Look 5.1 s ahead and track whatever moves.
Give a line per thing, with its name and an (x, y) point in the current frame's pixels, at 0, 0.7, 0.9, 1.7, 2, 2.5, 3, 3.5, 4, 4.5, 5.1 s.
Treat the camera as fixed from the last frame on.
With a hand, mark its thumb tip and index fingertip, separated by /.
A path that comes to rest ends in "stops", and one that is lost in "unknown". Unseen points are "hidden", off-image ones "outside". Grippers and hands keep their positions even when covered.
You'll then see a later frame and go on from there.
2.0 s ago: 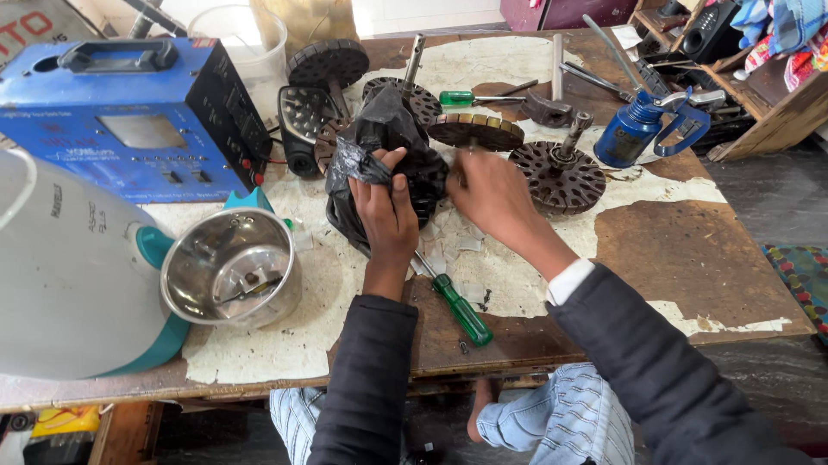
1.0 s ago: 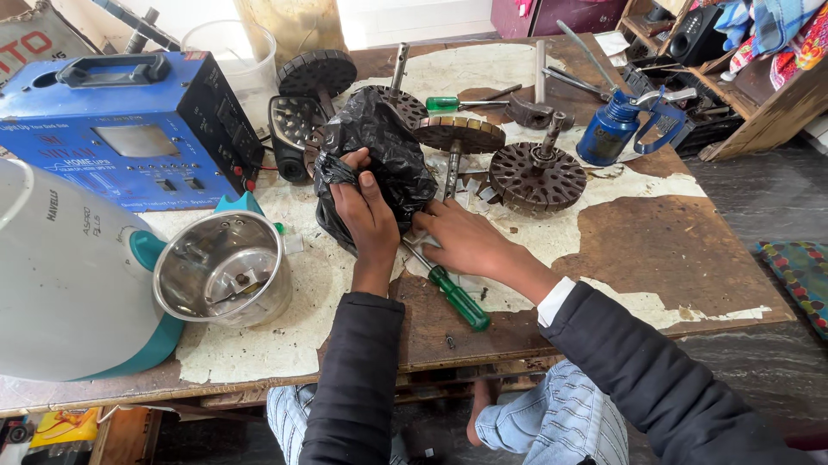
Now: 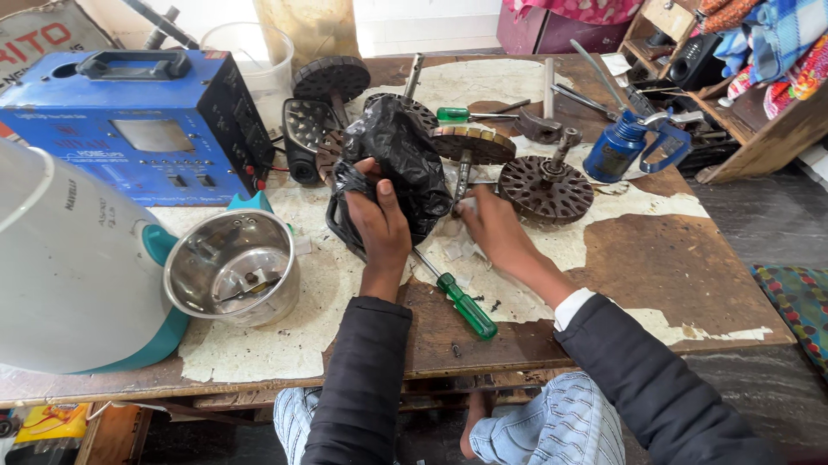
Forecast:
black plastic bag: (391, 168) (386, 172) (384, 171) (373, 180) (379, 176) (373, 165) (384, 170) (383, 168) (377, 166) (378, 169) (389, 179)
bunch of white and cream insulation scraps: (462, 211) (478, 214) (461, 201) (424, 164) hidden hidden hidden hidden hidden hidden hidden
left hand: (384, 180)/(373, 161) (418, 179)/(412, 168) (406, 173)/(407, 164) (413, 196)/(415, 180) (408, 192)/(408, 177) (388, 176)/(390, 162) (394, 163)/(397, 149) (391, 165)/(395, 152) (390, 163)/(394, 151) (390, 165)/(394, 153) (388, 165)/(399, 156)
right hand: (461, 208)/(469, 205) (450, 190)/(440, 206) (432, 174)/(426, 194) (417, 116)/(406, 139) (377, 159)/(384, 147) (426, 196)/(414, 183) (463, 279)/(443, 220) (452, 278)/(429, 231) (454, 248)/(428, 239) (440, 255)/(434, 245) (447, 247)/(461, 238)

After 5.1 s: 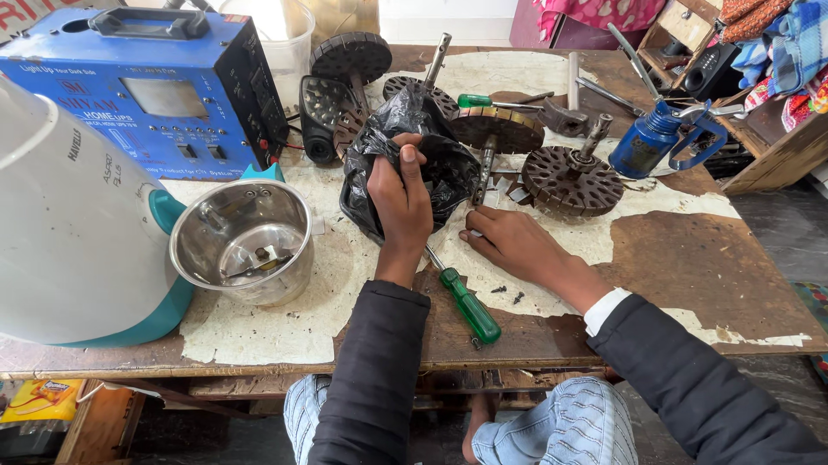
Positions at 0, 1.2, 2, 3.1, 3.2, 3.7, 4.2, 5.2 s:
black plastic bag: (406, 161) (396, 160) (380, 154) (377, 156) (377, 156) (383, 168) (387, 162) (379, 159)
left hand: (407, 146)/(418, 139) (453, 180)/(433, 146) (441, 153)/(442, 136) (438, 152)/(439, 142) (440, 151)/(443, 143) (429, 164)/(437, 164) (455, 165)/(451, 175) (438, 167)/(428, 167)
right hand: (461, 238)/(475, 230) (434, 132)/(406, 151) (476, 158)/(476, 171) (485, 242)/(487, 232) (482, 232)/(480, 227) (423, 151)/(408, 146) (455, 132)/(444, 129) (383, 184)/(392, 182)

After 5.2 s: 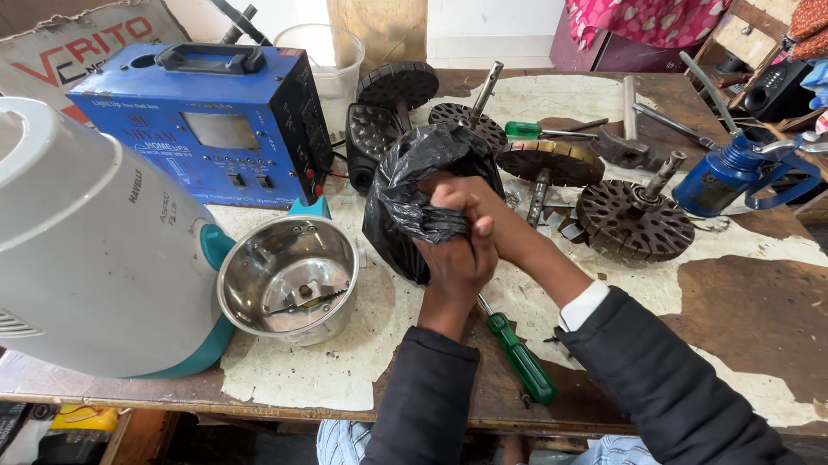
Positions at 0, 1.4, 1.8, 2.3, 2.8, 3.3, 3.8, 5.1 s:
bunch of small grey-white plastic pieces: (564, 226) (564, 226) (552, 238) (551, 239) (553, 239) hidden hidden hidden
left hand: (487, 205)/(475, 202) (471, 179)/(467, 178) (472, 180)/(467, 179) (470, 179)/(467, 182) (469, 180)/(467, 183) (467, 179)/(466, 183) stops
right hand: (424, 214)/(433, 211) (524, 244)/(537, 222) (522, 244)/(533, 214) (524, 241)/(543, 225) (527, 243)/(536, 221) (531, 243)/(536, 225) (531, 243)/(543, 232) (525, 253)/(564, 231)

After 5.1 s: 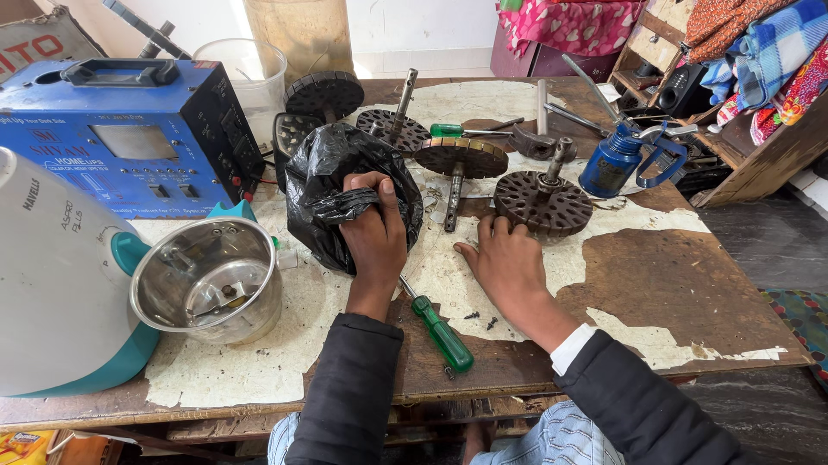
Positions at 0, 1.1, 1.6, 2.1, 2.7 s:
bunch of small grey-white plastic pieces: hidden hidden (494, 235) (515, 228) hidden
right hand: (460, 248)/(495, 224) (468, 236)/(483, 235) (491, 217)/(489, 230) (518, 199)/(506, 215) (471, 238)/(502, 265)

